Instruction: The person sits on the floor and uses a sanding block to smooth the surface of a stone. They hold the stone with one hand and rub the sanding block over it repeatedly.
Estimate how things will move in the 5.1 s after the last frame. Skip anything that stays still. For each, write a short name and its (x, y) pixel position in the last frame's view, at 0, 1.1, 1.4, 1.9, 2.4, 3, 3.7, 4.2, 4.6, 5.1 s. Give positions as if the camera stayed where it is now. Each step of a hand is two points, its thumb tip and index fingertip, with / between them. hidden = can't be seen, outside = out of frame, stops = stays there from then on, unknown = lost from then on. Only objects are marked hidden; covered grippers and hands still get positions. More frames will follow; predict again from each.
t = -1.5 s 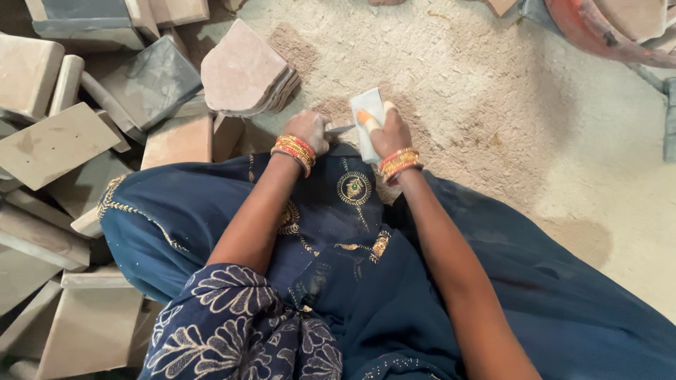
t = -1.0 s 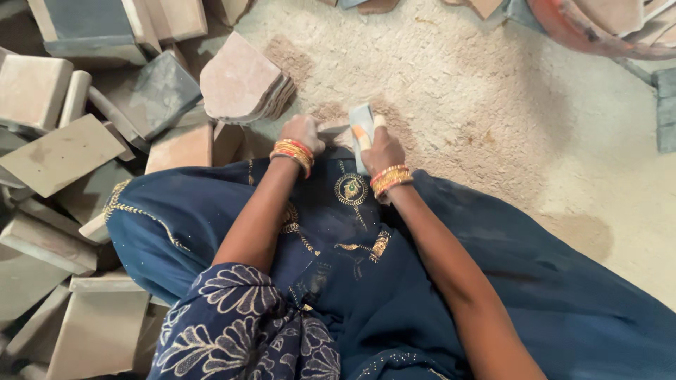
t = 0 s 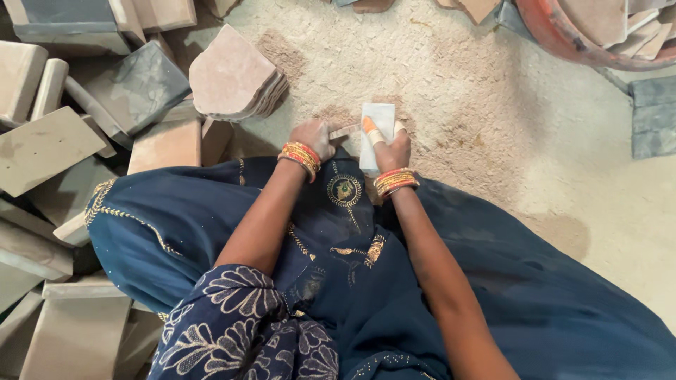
pale grey sanding block: (377, 133) (374, 111) (353, 142) (382, 136) (352, 123) (347, 123) (351, 136) (334, 104) (388, 130) (366, 135)
small pinkish-brown stone tile: (342, 132) (347, 133) (341, 117) (347, 126) (336, 133) (333, 128) (333, 129) (341, 122) (349, 115) (345, 126)
right hand: (367, 121)/(377, 123) (373, 115)/(387, 118) (360, 153)/(374, 151) (370, 124)/(382, 126) (353, 143)/(366, 135) (355, 143)/(363, 138) (356, 144)/(369, 134) (343, 125)/(350, 119) (379, 118)/(386, 119) (360, 130)/(377, 130)

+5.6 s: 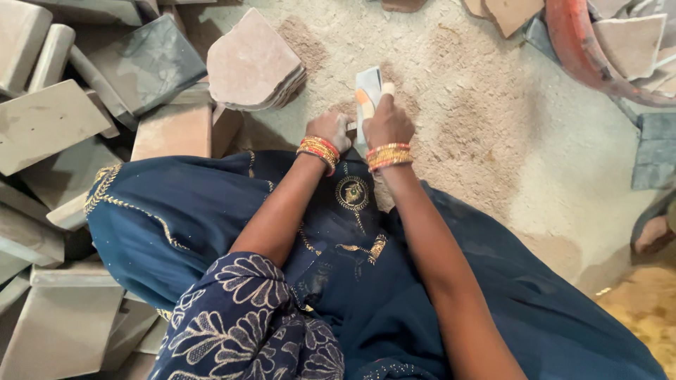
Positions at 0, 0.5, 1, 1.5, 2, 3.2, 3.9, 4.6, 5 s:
pale grey sanding block: (369, 99) (418, 141) (393, 118) (395, 133) (404, 103) (370, 124) (400, 134) (389, 131) (378, 133)
small pinkish-brown stone tile: (351, 126) (362, 119) (363, 126) (363, 123) (364, 124) (348, 119) (345, 115) (338, 113) (343, 123)
left hand: (345, 138)/(352, 126) (348, 132)/(348, 125) (352, 133)/(352, 129) (347, 134)/(351, 127) (356, 133)/(355, 128) (354, 128)/(345, 121) (341, 126)/(338, 117) (327, 122)/(321, 112) (345, 132)/(348, 118)
right hand: (372, 116)/(385, 110) (410, 128)/(420, 129) (392, 115)/(401, 117) (389, 116)/(398, 119) (398, 90)/(410, 95) (373, 147)/(374, 141) (395, 132)/(404, 120) (391, 118)/(393, 118) (373, 120)/(384, 121)

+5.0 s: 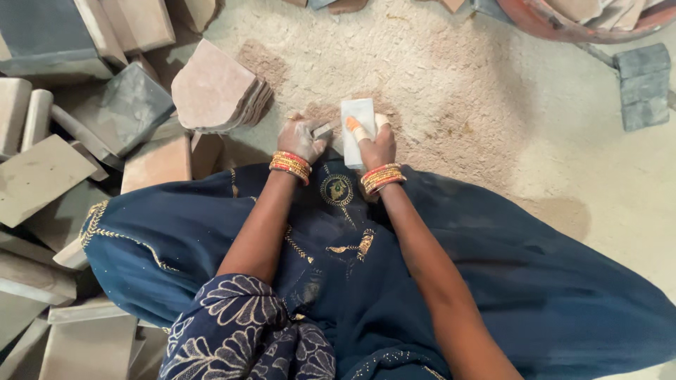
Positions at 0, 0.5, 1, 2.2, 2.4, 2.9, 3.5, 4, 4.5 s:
pale grey sanding block: (358, 131) (355, 115) (367, 132) (352, 116) (363, 113) (383, 122) (387, 131) (376, 132) (393, 109)
small pinkish-brown stone tile: (324, 129) (327, 131) (325, 126) (331, 123) (338, 123) (352, 124) (353, 129) (353, 129) (353, 123)
left hand: (328, 137)/(328, 123) (332, 137)/(331, 125) (322, 137)/(320, 127) (335, 133)/(341, 115) (345, 128)/(345, 115) (356, 129)/(357, 123) (350, 136)/(359, 128) (351, 135)/(359, 125) (350, 124)/(358, 117)
right hand: (349, 119)/(362, 118) (352, 119)/(370, 120) (359, 124)/(373, 123) (356, 124)/(370, 120) (368, 127)/(380, 122) (384, 137)/(396, 134) (382, 124)/(395, 124) (372, 123)/(385, 128) (386, 100)/(398, 102)

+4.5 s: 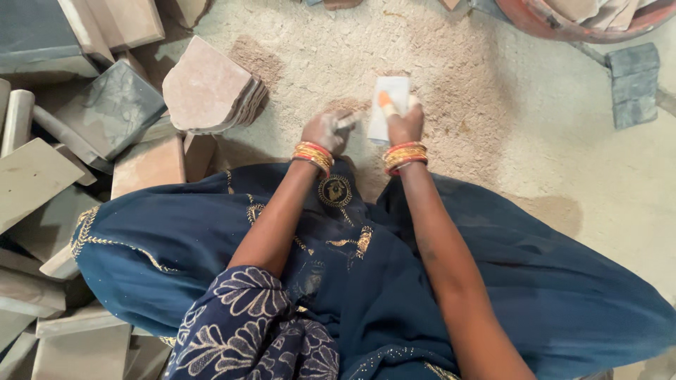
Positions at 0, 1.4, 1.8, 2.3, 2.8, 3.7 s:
pale grey sanding block: (389, 107) (389, 107) (392, 100) (362, 125) (363, 102) (375, 125)
small pinkish-brown stone tile: (349, 121) (334, 115) (346, 99) (347, 111) stops
left hand: (345, 122)/(352, 115) (309, 95)/(318, 109) (332, 114)/(334, 115) (334, 133)/(319, 127) (333, 139)/(323, 113) (330, 129)/(324, 112)
right hand: (381, 98)/(393, 99) (385, 118)/(395, 94) (388, 110)/(397, 86) (363, 139)/(361, 126) (355, 119)/(351, 96) (372, 143)/(368, 127)

